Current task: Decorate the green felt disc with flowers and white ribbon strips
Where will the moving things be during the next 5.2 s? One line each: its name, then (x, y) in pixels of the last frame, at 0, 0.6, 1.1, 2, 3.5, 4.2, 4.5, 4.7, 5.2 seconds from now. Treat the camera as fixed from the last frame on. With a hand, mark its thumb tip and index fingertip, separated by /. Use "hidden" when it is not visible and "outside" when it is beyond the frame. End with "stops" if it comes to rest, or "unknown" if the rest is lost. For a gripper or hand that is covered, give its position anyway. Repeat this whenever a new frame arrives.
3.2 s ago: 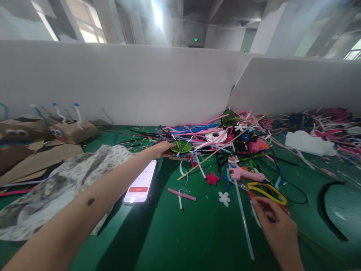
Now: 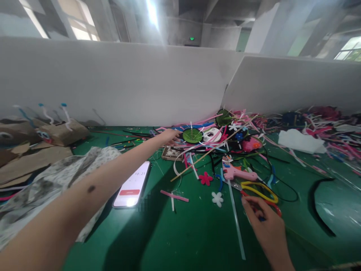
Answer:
short pink pipe cleaner: (174, 196) (174, 196) (174, 196) (174, 196) (171, 199) (239, 188) (182, 207) (182, 207) (187, 202)
left hand: (182, 132)/(182, 136) (163, 220)/(179, 203) (166, 223)/(182, 206) (155, 222)/(175, 205) (157, 215)/(171, 201) (158, 214)/(173, 201) stops
right hand: (243, 201)/(244, 201) (248, 203)/(251, 201) (247, 205)/(251, 203) (182, 232)/(172, 222) (189, 200)/(189, 202) (251, 207)/(256, 205) (211, 223)/(215, 226) (209, 224)/(212, 229) (204, 214)/(203, 217)

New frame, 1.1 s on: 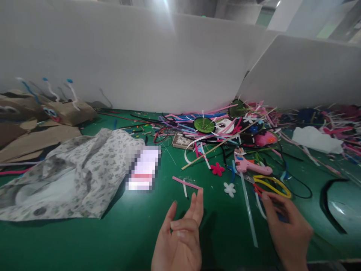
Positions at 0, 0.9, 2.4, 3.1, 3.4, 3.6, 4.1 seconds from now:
short pink pipe cleaner: (187, 183) (187, 183) (185, 185) (267, 180) (203, 194) (203, 194) (205, 190)
left hand: (182, 207)/(196, 192) (172, 206)/(191, 191) (171, 199)/(185, 188) (172, 198)/(187, 187) stops
right hand: (265, 197)/(266, 196) (206, 218)/(197, 208) (202, 187)/(201, 190) (275, 200)/(276, 199) (231, 211)/(233, 215) (228, 212)/(229, 216) (220, 202)/(217, 205)

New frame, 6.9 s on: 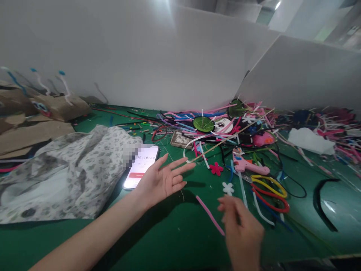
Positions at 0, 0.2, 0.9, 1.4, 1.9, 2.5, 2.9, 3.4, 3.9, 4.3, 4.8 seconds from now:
short pink pipe cleaner: (210, 215) (210, 215) (205, 180) (189, 186) (197, 187) (195, 188) (196, 188) (195, 189) (197, 190) (195, 187) (188, 178)
left hand: (173, 156)/(189, 158) (172, 157)/(189, 159) (179, 161)/(192, 164) (191, 179)/(188, 194) (194, 183)/(193, 192) (194, 185)/(195, 194) (195, 187)/(196, 194) (197, 188)/(195, 194) (197, 188)/(196, 194) (195, 185)/(194, 193) (185, 171)/(184, 185)
right hand: (227, 201)/(219, 204) (244, 220)/(238, 211) (209, 184)/(208, 187) (197, 193)/(194, 194) (209, 200)/(203, 196) (207, 201)/(203, 196) (212, 200)/(208, 198) (210, 201)/(208, 200) (216, 197)/(214, 195) (210, 200)/(207, 198) (220, 201)/(215, 196)

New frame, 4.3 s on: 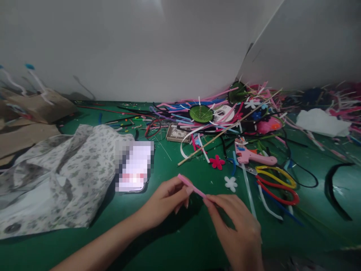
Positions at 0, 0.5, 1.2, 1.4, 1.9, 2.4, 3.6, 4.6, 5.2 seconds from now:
short pink pipe cleaner: (193, 187) (186, 177) (194, 183) (195, 186) (201, 165) stops
long wooden stick: (222, 133) (222, 133) (222, 133) (222, 133) (222, 133) (223, 139) stops
left hand: (193, 186)/(193, 194) (180, 170)/(180, 186) (185, 178)/(185, 193) (191, 187)/(194, 196) (195, 207)/(211, 214) (188, 188)/(198, 191) (176, 166)/(178, 185) (172, 169)/(176, 167) (176, 169)/(177, 168)
right hand: (210, 202)/(207, 200) (222, 201)/(216, 197) (211, 204)/(213, 189) (207, 197)/(204, 197) (194, 142)/(200, 143) (201, 135)/(206, 140) (194, 179)/(190, 180) (159, 126)/(162, 122) (270, 169)/(266, 168)

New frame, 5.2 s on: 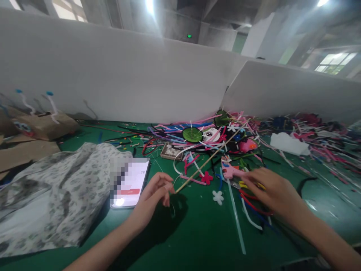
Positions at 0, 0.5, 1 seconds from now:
left hand: (171, 182)/(172, 181) (152, 165)/(155, 168) (171, 160)/(171, 161)

